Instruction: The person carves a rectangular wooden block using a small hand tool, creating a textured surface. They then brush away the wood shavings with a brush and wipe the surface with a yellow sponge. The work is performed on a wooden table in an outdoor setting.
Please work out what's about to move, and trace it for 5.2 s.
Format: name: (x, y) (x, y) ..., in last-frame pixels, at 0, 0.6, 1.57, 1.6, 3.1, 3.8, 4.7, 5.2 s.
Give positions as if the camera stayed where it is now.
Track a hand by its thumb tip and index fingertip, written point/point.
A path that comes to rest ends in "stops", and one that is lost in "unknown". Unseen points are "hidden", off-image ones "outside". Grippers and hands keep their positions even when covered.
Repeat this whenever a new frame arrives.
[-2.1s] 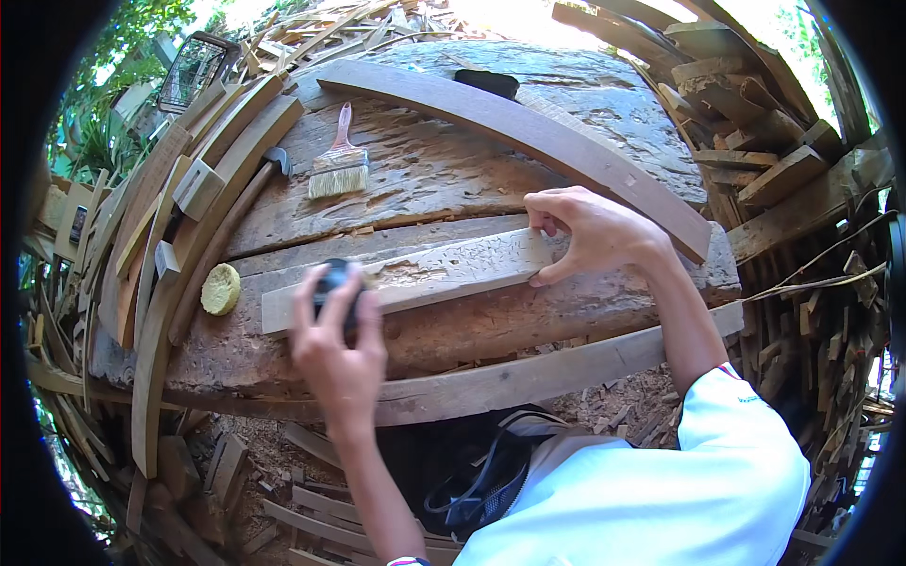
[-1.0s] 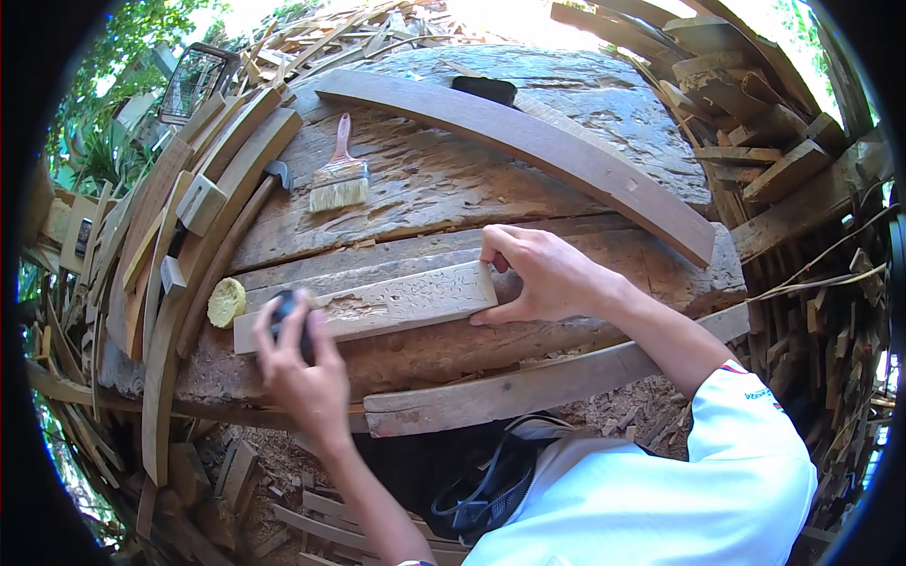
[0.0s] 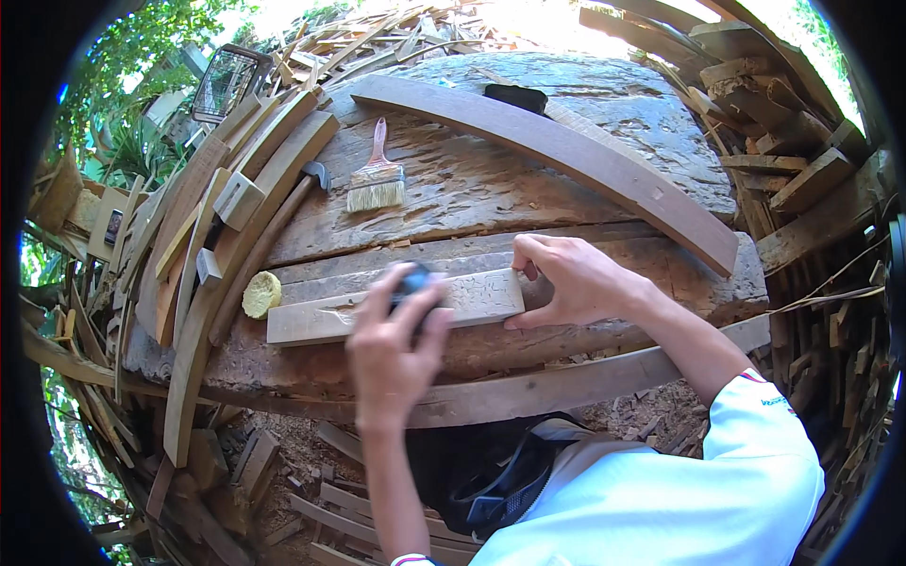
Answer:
pale rectangular wooden block: (394, 307) (407, 310) (392, 314) (389, 315) (362, 334) (349, 343) (353, 342) (355, 347)
black round sanding disc: (413, 294) (372, 303) (478, 295) (479, 298) (289, 359) (381, 312) (382, 312) (431, 285)
left hand: (442, 312)/(435, 283) (400, 304)/(390, 282) (499, 318)/(490, 281) (522, 323)/(514, 284) (316, 345)/(300, 329) (419, 319)/(401, 294) (425, 324)/(404, 297) (474, 300)/(452, 274)
right hand: (514, 326)/(528, 269) (526, 328)/(539, 270) (528, 329)/(543, 271) (530, 328)/(545, 272) (471, 304)/(457, 257) (470, 301)/(445, 256) (475, 302)/(450, 255) (470, 304)/(440, 259)

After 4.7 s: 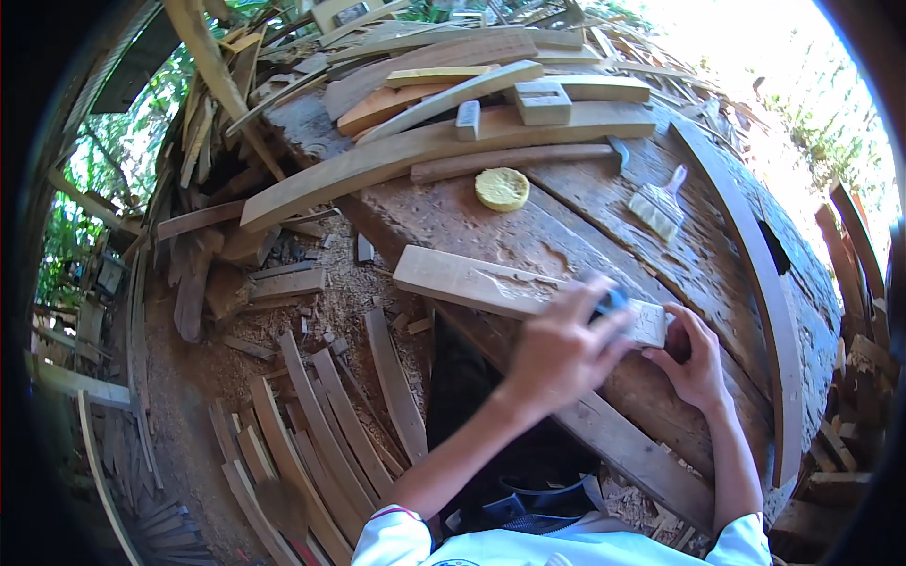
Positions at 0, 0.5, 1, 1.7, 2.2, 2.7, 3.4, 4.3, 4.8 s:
pale rectangular wooden block: (532, 294) (535, 301) (534, 299) (555, 303) (619, 276) (606, 276) (583, 289) (603, 286) (606, 287)
black round sanding disc: (603, 303) (650, 320) (548, 279) (648, 327) (566, 304) (583, 285) (668, 246) (660, 255) (680, 250)
left hand: (626, 342)/(628, 310) (667, 359)/(671, 328) (572, 309)/(574, 278) (486, 316)/(472, 253) (547, 300)/(540, 258) (542, 310)/(518, 266) (537, 322)/(497, 285) (555, 322)/(514, 288) (554, 326)/(516, 289)
right hand: (648, 357)/(664, 310) (647, 356)/(662, 307) (640, 357)/(661, 308) (632, 379)/(653, 299) (562, 333)/(558, 296) (568, 312)/(572, 273) (654, 248)/(656, 228) (643, 268)/(642, 243) (666, 256)/(665, 237)

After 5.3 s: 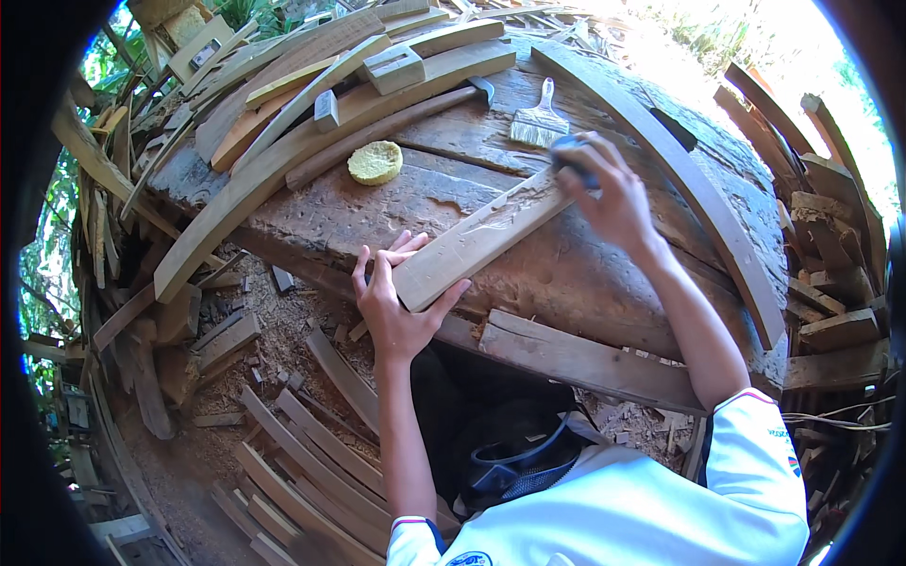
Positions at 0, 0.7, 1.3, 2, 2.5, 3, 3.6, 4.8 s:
black round sanding disc: (573, 161) (566, 161) (517, 192) (486, 235) (510, 221) (502, 218) (519, 188) (519, 194)
left hand: (463, 280)/(413, 256) (466, 274)/(417, 258) (463, 277)/(415, 256) (466, 281)/(417, 256) (464, 285)/(416, 261) (458, 283)/(408, 261) (457, 284)/(410, 260) (462, 284)/(408, 233)
right hand: (563, 177)/(559, 152) (551, 175)/(548, 152) (516, 221)/(501, 192) (500, 274)/(470, 248) (523, 254)/(492, 228) (516, 253)/(485, 229) (523, 221)/(504, 193) (529, 226)/(505, 199)

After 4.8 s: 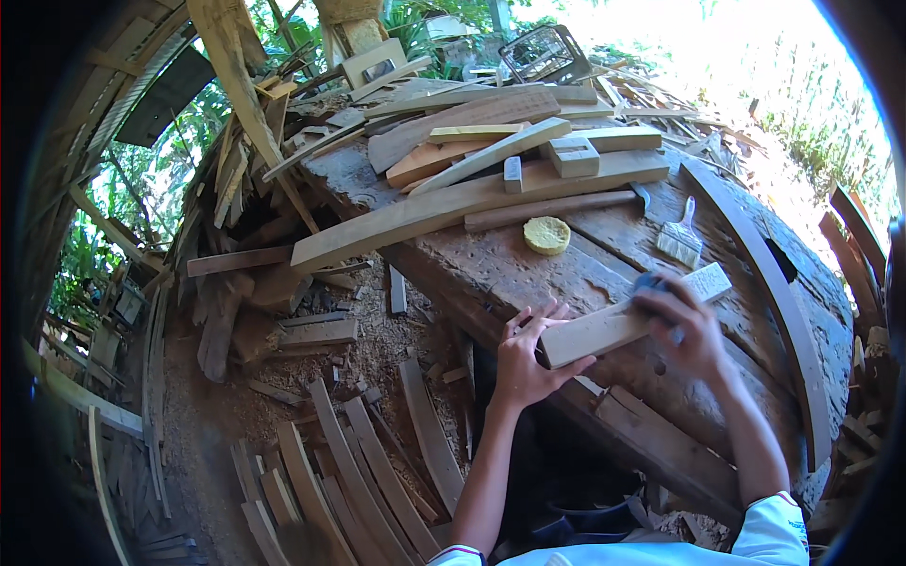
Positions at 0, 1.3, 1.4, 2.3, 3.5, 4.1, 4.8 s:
black round sanding disc: (655, 296) (659, 288) (609, 325) (696, 277) (695, 282) (640, 302) (603, 331)
left hand: (588, 359)/(557, 302) (586, 359)/(560, 327) stops
right hand: (656, 325)/(644, 297) (650, 317)/(645, 287) (610, 361)/(595, 330) (694, 288)/(691, 265) (690, 296)/(687, 275) (639, 332)/(626, 299) (612, 354)/(588, 333)

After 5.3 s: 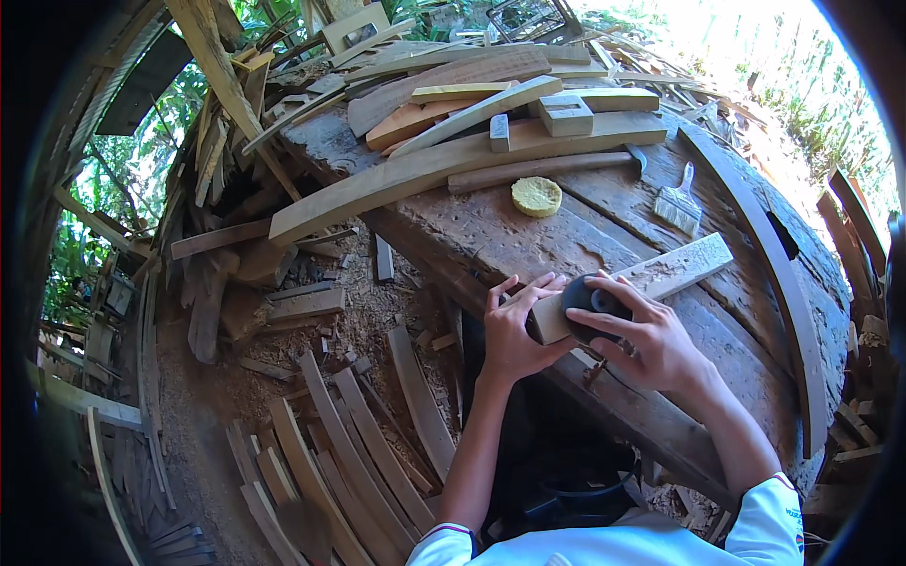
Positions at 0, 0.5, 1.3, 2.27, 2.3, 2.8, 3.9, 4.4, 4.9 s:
black round sanding disc: (596, 307) (600, 302) (711, 253) (698, 245) (701, 244) (592, 219) stops
wide paintbrush: (679, 202) (679, 202) (679, 202) (679, 202) (679, 202) (679, 202) (646, 199) (710, 227) (602, 299)
right hand: (601, 340)/(574, 316) (604, 337)/(582, 308) (698, 258)/(700, 238) (670, 266)/(669, 236) (688, 256)/(688, 228) (587, 244)/(577, 207) (647, 209)/(649, 189) (705, 234)/(701, 212) (602, 313)/(582, 289)

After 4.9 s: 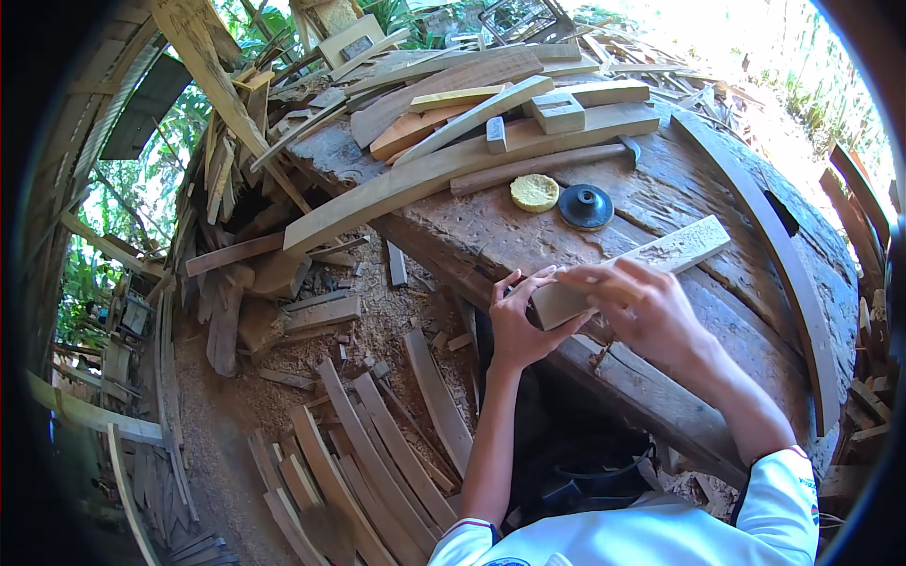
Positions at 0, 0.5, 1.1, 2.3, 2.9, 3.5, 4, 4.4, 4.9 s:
wide paintbrush: (602, 287) (643, 262) (669, 237) (644, 244) (614, 270) (690, 225) (678, 220) (589, 283) (710, 207)
right hand: (601, 300)/(580, 278) (647, 265)/(624, 239) (679, 242)/(667, 214) (642, 263)/(628, 247) (610, 290)/(592, 267) (689, 226)/(675, 204) (684, 240)/(671, 225) (615, 291)/(589, 257) (703, 217)/(702, 214)

